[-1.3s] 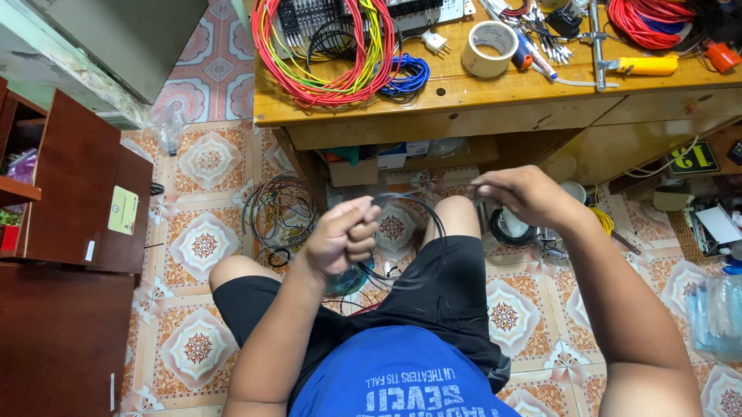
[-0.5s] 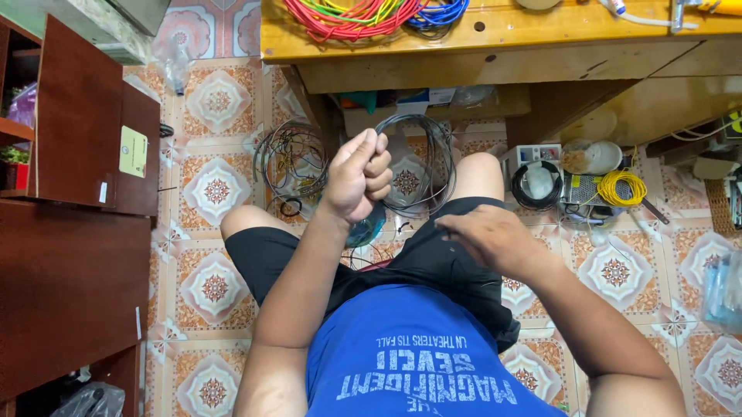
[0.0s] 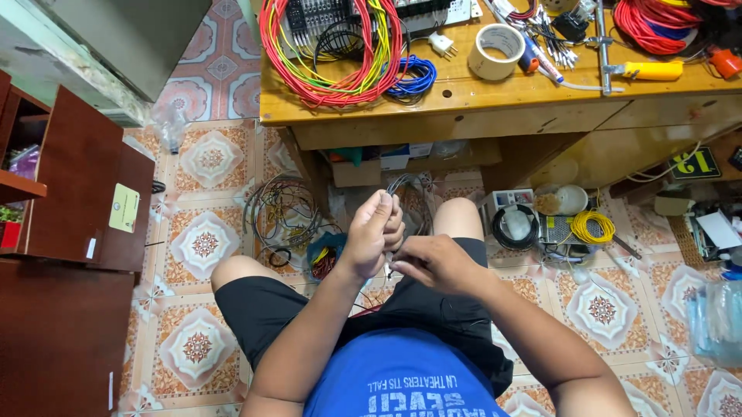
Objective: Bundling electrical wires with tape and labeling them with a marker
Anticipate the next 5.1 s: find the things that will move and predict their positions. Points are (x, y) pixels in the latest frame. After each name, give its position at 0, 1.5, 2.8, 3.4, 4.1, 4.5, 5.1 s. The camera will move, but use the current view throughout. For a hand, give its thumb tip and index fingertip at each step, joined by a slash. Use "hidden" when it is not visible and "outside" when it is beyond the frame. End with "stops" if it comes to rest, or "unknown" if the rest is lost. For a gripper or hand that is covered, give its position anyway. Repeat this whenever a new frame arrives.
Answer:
coil of thin black wire: (408, 213) (389, 234) (410, 240) (410, 238) (400, 237) (414, 238) (397, 226)
left hand: (387, 193)/(396, 210) (375, 208)/(377, 228) (392, 222)/(391, 246) (392, 216)/(393, 240) (375, 210)/(379, 229) (382, 207)/(385, 225) (371, 208)/(377, 227)
right hand: (392, 265)/(398, 264) (512, 200)/(522, 193) (439, 197)/(424, 193) (435, 187)/(430, 186) (470, 220)/(460, 223) (478, 257)/(466, 256) (529, 227)/(506, 202)

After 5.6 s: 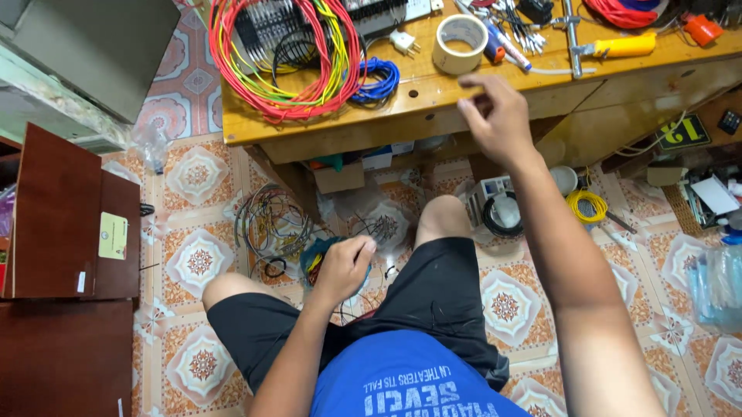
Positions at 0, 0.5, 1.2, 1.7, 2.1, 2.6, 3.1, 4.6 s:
coil of thin black wire: (365, 222) (312, 229) (333, 146) (328, 161) (336, 156) (338, 149) (353, 150) (373, 164)
roll of masking tape: (459, 44) (444, 37) (370, 139) (365, 162) (373, 167) (377, 166) (387, 175) (383, 190)
left hand: (373, 244)/(370, 259) (312, 238)/(306, 215) (378, 175)/(365, 156) (383, 185)/(376, 170) (389, 189)/(383, 172) (397, 184)/(388, 180) (396, 180)/(388, 187) (391, 167)/(391, 160)
right hand: (461, 101)/(460, 84) (444, 52)/(452, 2) (390, 163)/(402, 115) (381, 152)/(377, 147) (389, 146)/(387, 144) (406, 145)/(407, 148) (415, 150)/(412, 153) (403, 167)/(407, 111)

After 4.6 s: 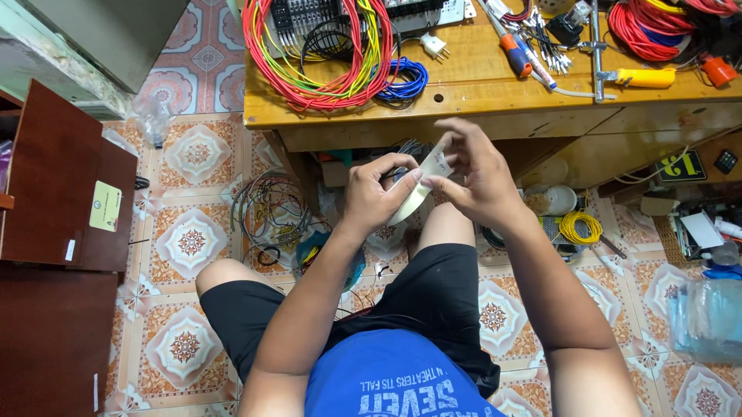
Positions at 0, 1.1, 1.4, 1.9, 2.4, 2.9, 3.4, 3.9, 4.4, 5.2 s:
coil of thin black wire: (400, 168) (413, 163) (411, 170) (410, 176) (405, 185) (384, 233) (395, 186) (387, 192) (379, 205) (383, 221)
roll of masking tape: (408, 195) (415, 201) (412, 205) (411, 209) (412, 211) (404, 208) (399, 220) (402, 234) (473, 86) (471, 80)
masking tape label with writing: (437, 158) (436, 188) (437, 190) (439, 192) (437, 188) (475, 193) (476, 151) (440, 191) (514, 12) (396, 172)
left hand: (417, 173)/(419, 166) (423, 174)/(432, 170) (421, 186)/(421, 180) (424, 192)/(427, 187) (417, 189)/(422, 186) (397, 173)/(401, 172) (401, 196)/(403, 192) (392, 202)/(392, 194) (351, 203)/(349, 171) (385, 205)/(379, 175)
right hand: (429, 175)/(441, 120) (435, 176)/(437, 166) (433, 179)/(434, 166) (430, 202)/(431, 186) (428, 189)/(426, 186) (452, 201)/(453, 205) (441, 207)/(490, 139) (416, 221)/(454, 187) (490, 68)/outside (394, 212)/(403, 162)

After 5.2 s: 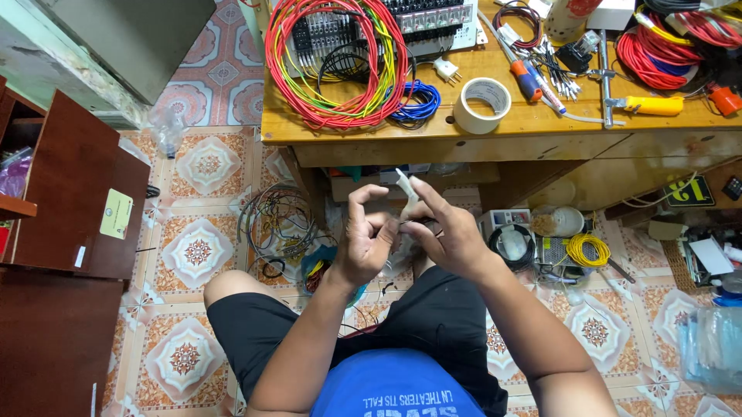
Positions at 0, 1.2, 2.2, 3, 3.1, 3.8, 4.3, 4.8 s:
coil of thin black wire: (392, 237) (406, 223) (420, 202) (421, 210) (422, 208) (418, 176) (429, 165) (434, 161)
masking tape label with writing: (406, 190) (455, 178) (479, 153) (484, 157) (483, 153) (467, 199) (417, 192) (422, 185)
left hand: (394, 221)/(389, 192) (390, 201)/(395, 194) (397, 187)/(406, 178) (400, 192)/(408, 197) (400, 191)/(408, 195) (394, 170)/(400, 169) (409, 170)/(413, 166) (417, 176)/(420, 168)
right hand: (403, 228)/(413, 180) (425, 204)/(468, 163) (445, 183)/(501, 137) (449, 187)/(505, 142) (447, 186)/(505, 137) (465, 197)/(473, 188) (424, 186)/(441, 172) (426, 172)/(457, 155)

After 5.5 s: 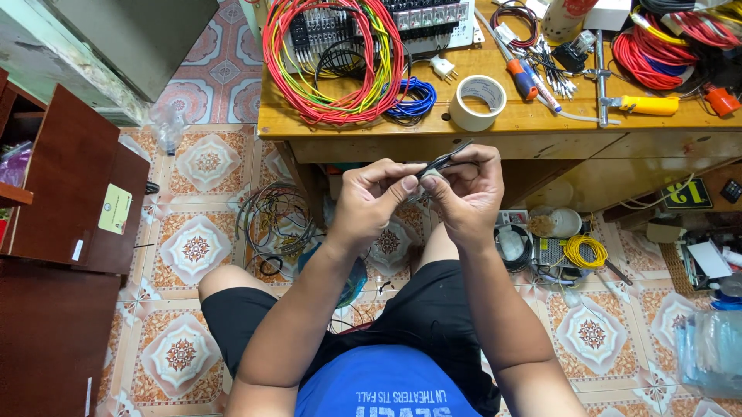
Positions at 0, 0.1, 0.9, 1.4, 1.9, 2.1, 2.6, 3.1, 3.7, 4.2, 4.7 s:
coil of thin black wire: (436, 170) (436, 170) (441, 163) (442, 168) (432, 179) (430, 186) (426, 197) (434, 194) (430, 193) (426, 210) (422, 213)
left hand: (419, 176)/(423, 166) (421, 178)/(424, 167) (424, 174)/(433, 161) (420, 169)/(426, 157) (406, 161)/(410, 156) (407, 164)/(412, 159) (415, 179)/(421, 175) (424, 176)/(429, 172) (418, 177)/(425, 170) (422, 193)/(422, 169) (427, 194)/(427, 193)
right hand: (430, 175)/(462, 157) (431, 175)/(464, 157) (434, 171)/(468, 157) (435, 165)/(461, 148) (449, 171)/(470, 148) (460, 190)/(468, 159) (448, 193)/(428, 168) (436, 181)/(435, 173) (434, 180)/(438, 171) (438, 192)/(435, 195) (436, 199)/(437, 198)

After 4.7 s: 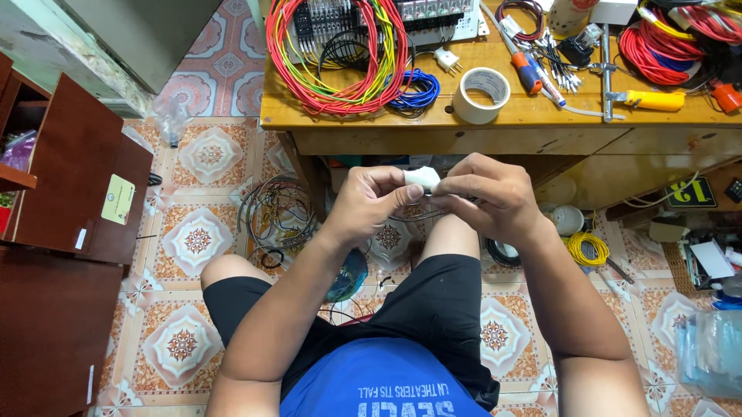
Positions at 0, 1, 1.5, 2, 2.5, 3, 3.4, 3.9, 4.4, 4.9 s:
coil of thin black wire: (422, 206) (435, 210) (432, 220) (431, 219) (428, 219) (431, 218) (425, 221) (427, 223) (427, 228) (420, 226)
masking tape label with writing: (422, 180) (420, 181) (419, 179) (419, 185) (420, 185) (426, 184) (423, 187) (426, 193) (431, 211) (423, 208)
left hand: (428, 187)/(427, 186) (425, 186)/(421, 188) (421, 180)/(423, 169) (420, 187)/(426, 183) (422, 185)/(428, 183) (426, 190)/(427, 177) (421, 196)/(417, 166) (422, 196)/(419, 196) (419, 212)/(429, 207) (403, 215)/(407, 211)
right hand: (436, 192)/(437, 191) (433, 187)/(432, 163) (432, 184)/(423, 168) (431, 193)/(436, 187) (429, 195)/(436, 195) (429, 201)/(428, 195) (431, 199)/(435, 197) (426, 212)/(429, 195) (432, 218)/(435, 209) (439, 210)/(437, 214)

